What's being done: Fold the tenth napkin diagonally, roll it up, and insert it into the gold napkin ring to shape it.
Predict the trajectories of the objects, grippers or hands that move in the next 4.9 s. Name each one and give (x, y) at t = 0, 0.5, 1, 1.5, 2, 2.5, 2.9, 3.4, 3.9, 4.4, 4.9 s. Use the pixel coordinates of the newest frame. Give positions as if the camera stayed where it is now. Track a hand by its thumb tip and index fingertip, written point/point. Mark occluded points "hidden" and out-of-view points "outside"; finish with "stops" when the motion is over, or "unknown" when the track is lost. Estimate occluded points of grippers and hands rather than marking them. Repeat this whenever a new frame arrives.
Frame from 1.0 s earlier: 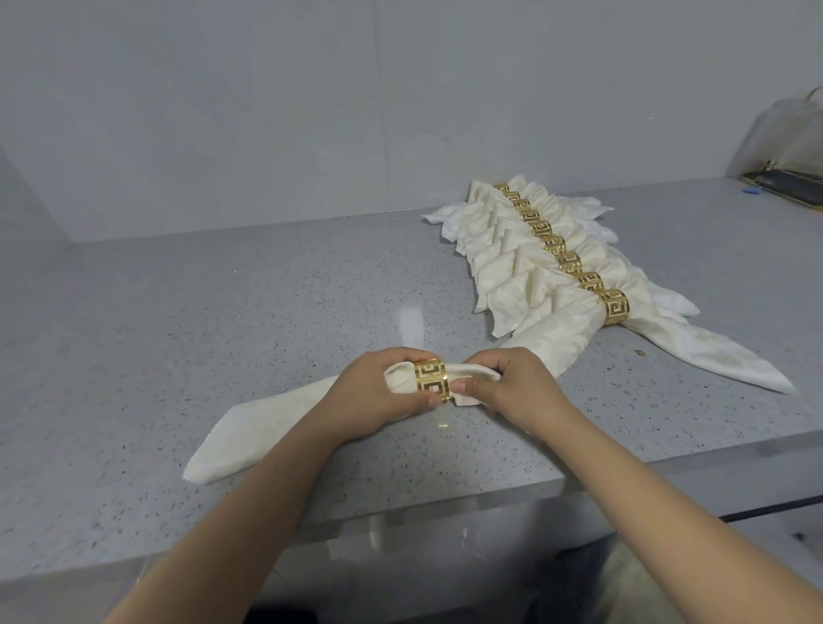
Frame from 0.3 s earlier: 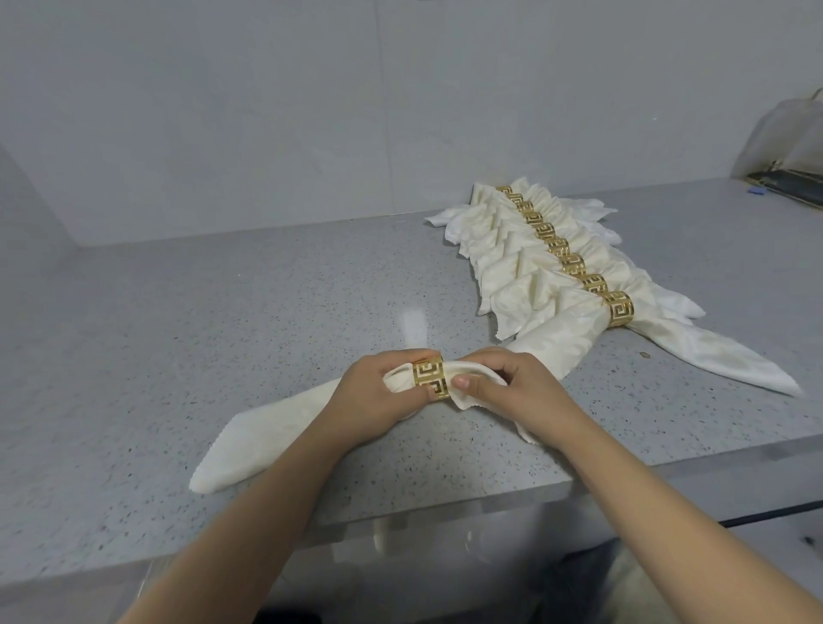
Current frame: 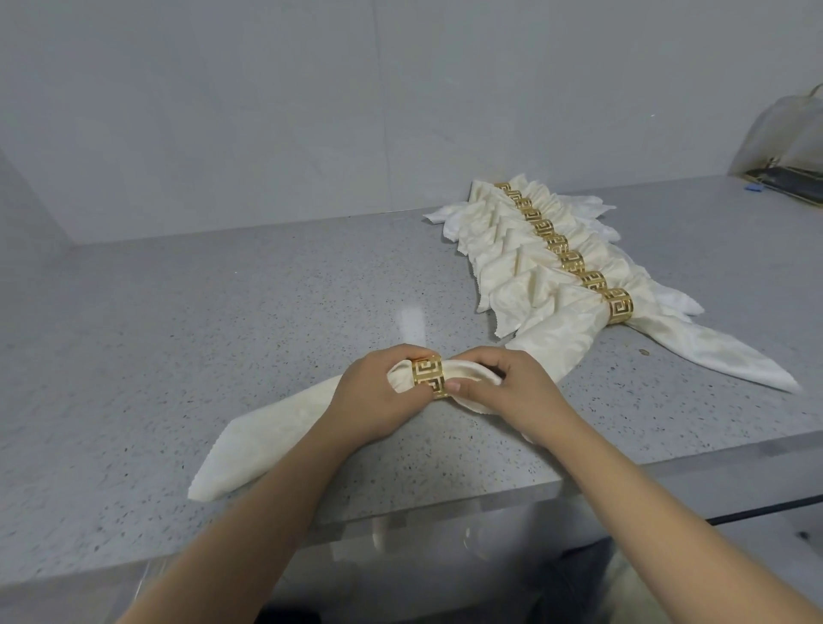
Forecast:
cream cloth napkin: (401, 377) (399, 383) (391, 385) (373, 389) (363, 396) (362, 375) (368, 387) (387, 360) (398, 345) (443, 350) (568, 338)
gold patterned napkin ring: (428, 377) (428, 382) (418, 383) (395, 385) (390, 389) (393, 374) (397, 381) (423, 341) (431, 334) (476, 327) (597, 319)
left hand: (433, 385)/(445, 360) (438, 403)/(437, 362) (424, 407)/(425, 361) (404, 409)/(400, 363) (386, 413)/(380, 359) (365, 419)/(364, 417) (364, 359)/(352, 372) (397, 344)/(390, 328) (388, 306)/(384, 317) (459, 303)/(438, 298) (592, 283)/(548, 285)
right hand: (443, 383)/(441, 371) (456, 369)/(458, 368) (432, 381)/(424, 348) (440, 373)/(434, 356) (407, 351)/(414, 355) (384, 368)/(383, 344) (429, 340)/(430, 365) (461, 295)/(459, 341) (459, 307)/(461, 316) (515, 288)/(507, 315) (638, 283)/(623, 282)

